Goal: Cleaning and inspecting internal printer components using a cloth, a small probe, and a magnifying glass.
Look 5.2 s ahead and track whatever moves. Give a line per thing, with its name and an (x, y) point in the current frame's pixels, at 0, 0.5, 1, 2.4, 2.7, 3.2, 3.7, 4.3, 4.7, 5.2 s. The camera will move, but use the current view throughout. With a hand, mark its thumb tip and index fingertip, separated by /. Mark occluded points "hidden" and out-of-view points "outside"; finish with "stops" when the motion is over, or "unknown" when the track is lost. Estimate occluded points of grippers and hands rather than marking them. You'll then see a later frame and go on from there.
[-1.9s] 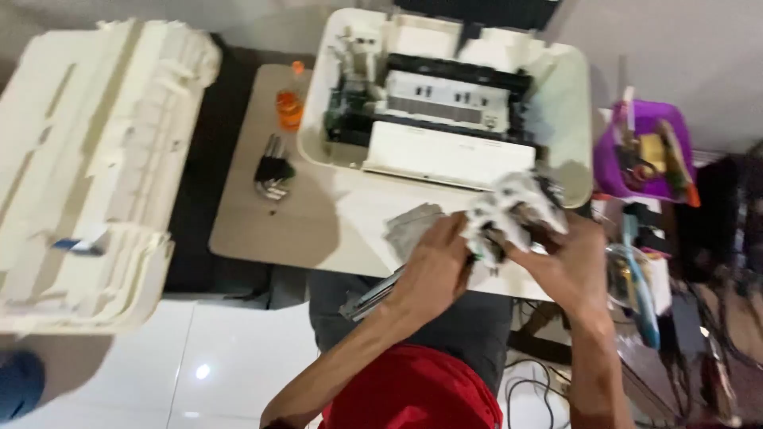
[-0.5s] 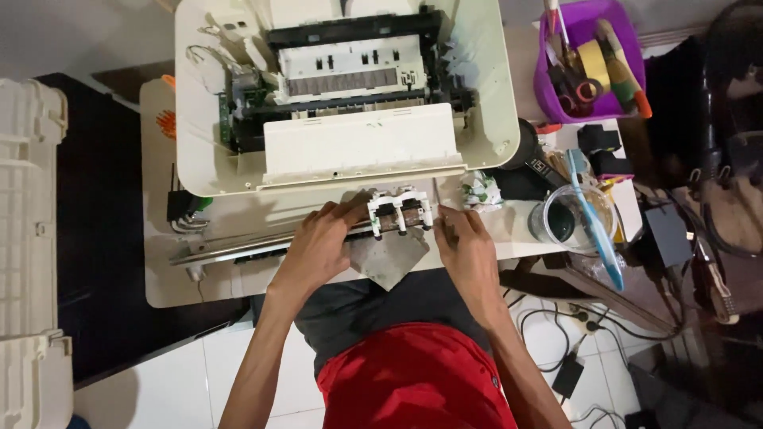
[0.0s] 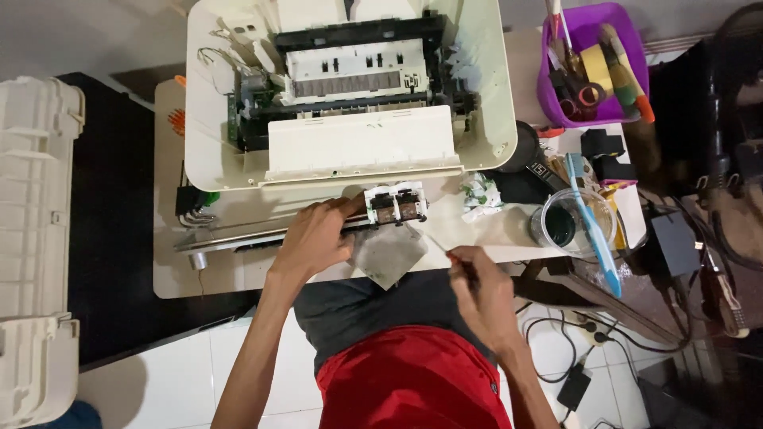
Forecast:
thin metal probe with orange grip: (449, 254) (412, 248) hidden hidden hidden hidden hidden (412, 253) hidden hidden
left hand: (348, 241)/(357, 223) (343, 238)/(339, 239) (344, 239)/(336, 243) (338, 242)/(343, 229) (336, 243)/(342, 234) (341, 241)/(350, 236) (338, 244)/(340, 241) (339, 245)/(343, 232) (345, 241)/(339, 244) (344, 243)/(342, 240)
right hand: (455, 272)/(448, 258) (420, 261)/(399, 237) (409, 263)/(392, 236) (413, 262)/(395, 234) (415, 263)/(399, 233) (418, 262)/(399, 237) (425, 263)/(406, 240) (410, 267)/(400, 247) (387, 243)/(385, 229) (379, 236)/(384, 241)

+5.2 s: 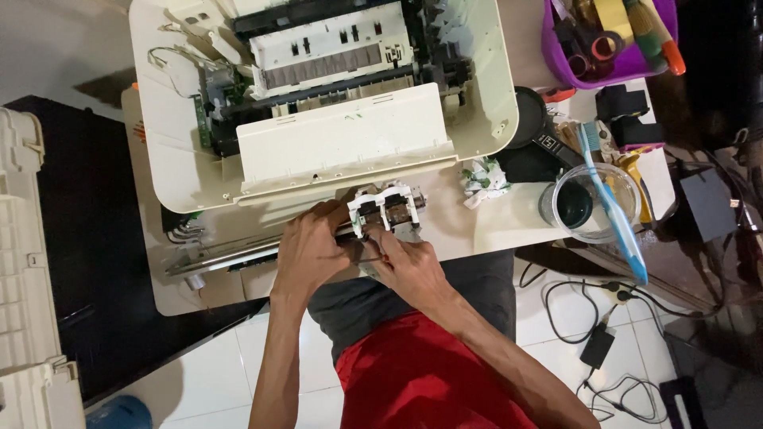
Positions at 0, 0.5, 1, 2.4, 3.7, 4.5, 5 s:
thin metal probe with orange grip: hidden hidden (387, 249) (415, 255) (415, 253) (402, 259) (395, 256)
left hand: (335, 250)/(332, 247) (349, 250)/(354, 217) (360, 242)/(352, 205) (358, 253)/(358, 243) (363, 240)/(359, 235) (355, 245)/(360, 240) (353, 243)/(355, 237)
right hand: (370, 242)/(376, 246) (375, 242)/(373, 236) (378, 242)/(376, 242) (406, 259)/(407, 246) (409, 253)/(404, 245) (403, 267)/(391, 251) (400, 262)/(380, 247)

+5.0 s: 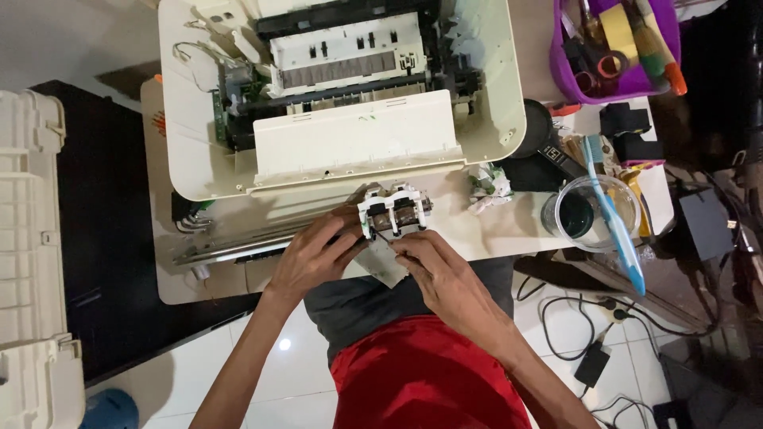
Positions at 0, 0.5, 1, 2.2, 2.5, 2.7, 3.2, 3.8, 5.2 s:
thin metal probe with orange grip: (402, 253) (406, 242) (401, 252) (388, 256) (390, 253) (390, 252) (386, 256) (391, 252) (389, 247)
right hand: (406, 258)/(388, 243) (403, 244)/(405, 235) (398, 261)/(393, 253) (386, 262)/(383, 254) (389, 265)/(382, 236) (385, 271)/(385, 235) (384, 271)/(379, 239) (395, 266)/(383, 239) (396, 262)/(381, 238)

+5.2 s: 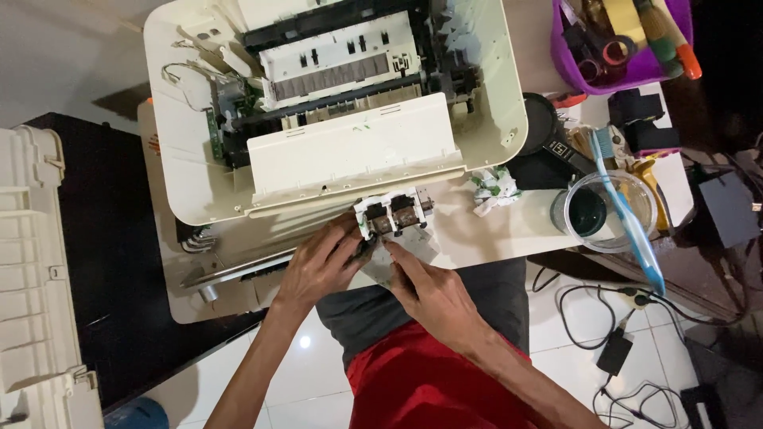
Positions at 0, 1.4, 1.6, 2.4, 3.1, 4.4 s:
thin metal probe with orange grip: (392, 257) hidden hidden hidden (408, 248) (403, 247)
left hand: (367, 249)/(367, 234) (370, 254)/(369, 239) (367, 254)/(364, 241) (368, 252)/(368, 243) (365, 256)/(362, 253) (362, 256)/(360, 248)
right hand: (400, 272)/(383, 249) (406, 273)/(388, 249) (406, 270)/(387, 248) (412, 274)/(393, 252) (429, 269)/(407, 249) (422, 270)/(404, 251)

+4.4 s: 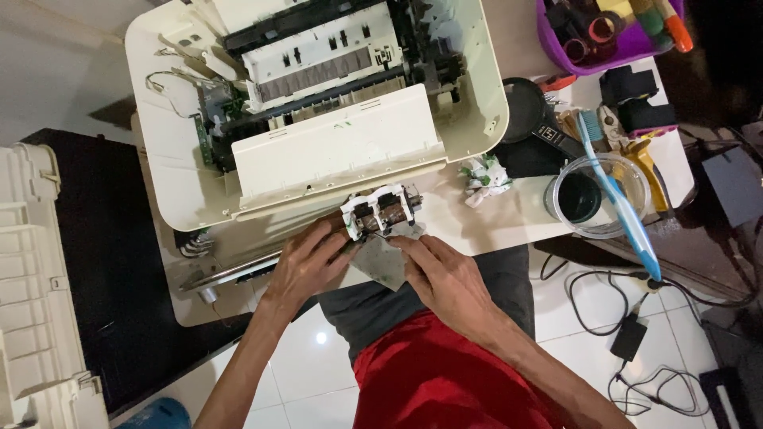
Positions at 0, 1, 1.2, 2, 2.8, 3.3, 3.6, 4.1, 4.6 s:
thin metal probe with orange grip: (391, 241) (389, 241) (389, 241) (388, 238) (382, 243) (379, 243) (389, 247) (397, 248) (403, 260)
right hand: (411, 263)/(392, 244) (414, 255)/(391, 241) (416, 254)/(392, 242) (413, 258)/(390, 240) (398, 264)/(379, 247) (392, 260)/(375, 250) (388, 260)/(375, 250) (403, 257)/(390, 241) (400, 266)/(395, 252)

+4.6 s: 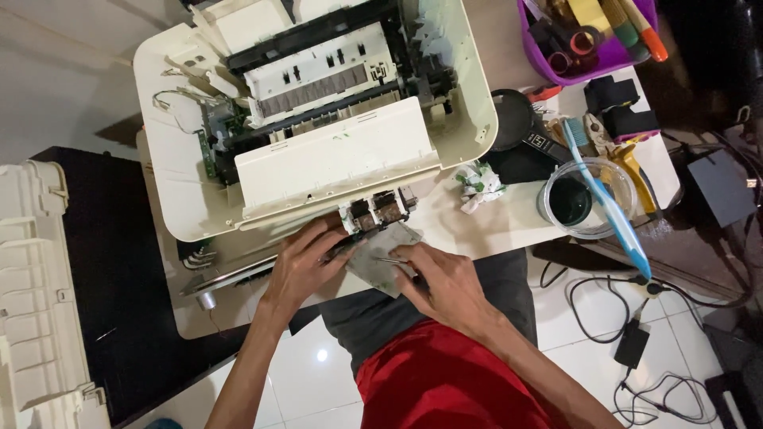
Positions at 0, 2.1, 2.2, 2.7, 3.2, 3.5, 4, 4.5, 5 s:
white print carriage on metal rail: (355, 217) (371, 230) (370, 229) (363, 231) stops
thin metal probe with orange grip: (402, 263) hidden hidden (401, 283) (394, 279) (404, 288) (412, 257) stops
left hand: (349, 248)/(348, 237) (365, 255)/(354, 244) (367, 256)/(355, 246) (358, 259)/(349, 257) (356, 260)/(351, 254) (353, 261)/(351, 252) (357, 257)/(353, 254) stops

